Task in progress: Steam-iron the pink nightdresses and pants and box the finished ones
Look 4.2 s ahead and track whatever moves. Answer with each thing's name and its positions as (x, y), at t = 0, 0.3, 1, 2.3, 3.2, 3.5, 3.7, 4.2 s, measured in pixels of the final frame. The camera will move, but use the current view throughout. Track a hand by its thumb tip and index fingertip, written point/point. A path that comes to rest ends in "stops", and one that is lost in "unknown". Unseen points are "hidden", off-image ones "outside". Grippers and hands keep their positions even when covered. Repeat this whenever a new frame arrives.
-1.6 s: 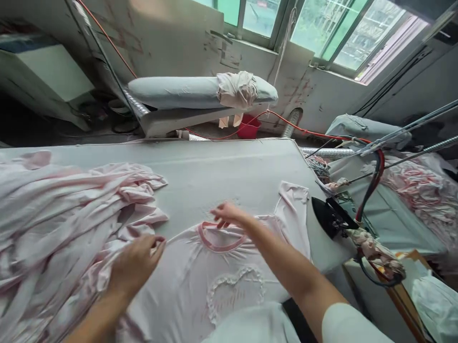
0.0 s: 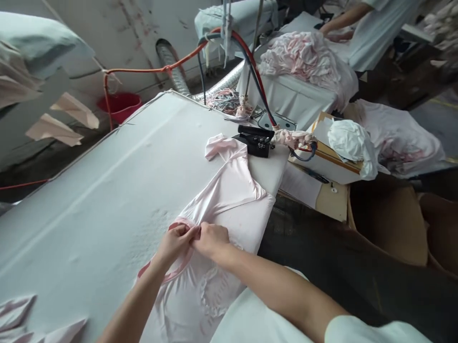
pink nightdress with heart ruffle: (211, 267) (210, 262) (220, 240) (214, 252) (203, 296) (204, 298) (198, 301) (199, 300)
black steam iron: (255, 141) (255, 141) (255, 141) (272, 145) (200, 210) (201, 210) (201, 210) (181, 245)
left hand: (198, 226)/(188, 241) (204, 243)/(204, 240) unknown
right hand: (190, 242)/(199, 236) (195, 231)/(199, 234) (225, 229)/(222, 209) (260, 145)/(267, 146) (160, 225)/(179, 218) (160, 226)/(179, 219) (161, 228)/(178, 220) (151, 285)/(164, 268)

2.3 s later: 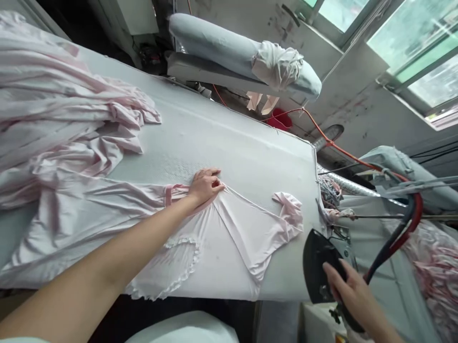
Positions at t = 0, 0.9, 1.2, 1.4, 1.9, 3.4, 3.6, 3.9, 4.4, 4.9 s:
pink nightdress with heart ruffle: (193, 238) (151, 244) (149, 244) (148, 240) (149, 240) hidden (141, 239) (148, 244) (148, 244) (111, 258)
black steam iron: (324, 270) (227, 204) (227, 205) (226, 205) (194, 199) (236, 158) (236, 158) (236, 158) (235, 164) (154, 200)
left hand: (223, 185)/(218, 187) (105, 165)/(99, 167) (156, 192)/(162, 186) (163, 179)/(165, 180) (163, 174)/(160, 176) (119, 225)/(119, 222) (99, 227)/(88, 205) (81, 200)/(60, 187) (146, 197)/(156, 184) (18, 244)/(10, 251)
right hand: (324, 257)/(325, 266) (215, 180)/(221, 192) (214, 181)/(221, 193) (213, 182)/(219, 192) (168, 192)/(180, 195) unknown

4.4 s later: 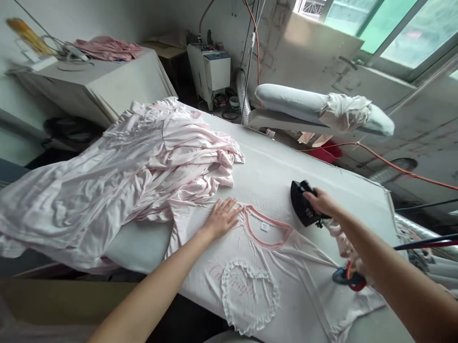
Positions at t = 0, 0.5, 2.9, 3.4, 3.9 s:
pink nightdress with heart ruffle: (250, 272) (232, 278) hidden hidden outside
black steam iron: (306, 203) (242, 227) hidden hidden hidden
left hand: (237, 223)/(242, 212) (175, 246)/(168, 249) unknown
right hand: (305, 197)/(307, 200) (226, 217)/(236, 220) unknown

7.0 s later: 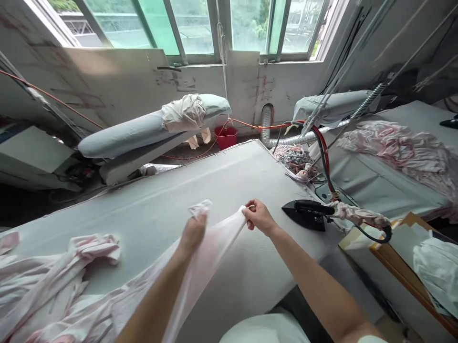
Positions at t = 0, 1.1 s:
black steam iron: (306, 213) (215, 277)
pink nightdress with heart ruffle: (182, 276) (178, 325)
left hand: (204, 209)/(208, 211) (144, 296)/(142, 303)
right hand: (239, 209)/(245, 206) (202, 256)/(210, 251)

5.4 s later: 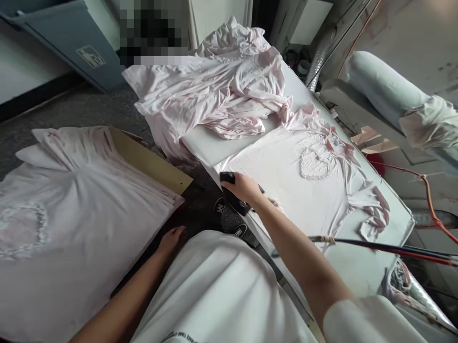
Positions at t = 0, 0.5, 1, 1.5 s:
black steam iron: (235, 191) (308, 237) (368, 305) (368, 305)
pink nightdress with heart ruffle: (297, 181) (297, 181) (309, 191) (269, 237)
left hand: (185, 226)/(187, 229) (208, 163)/(209, 167) (250, 150)/(244, 152) (204, 196)/(204, 190)
right hand: (221, 184)/(229, 183) (319, 217)/(316, 228) (322, 243)/(319, 242) (270, 317)/(267, 313)

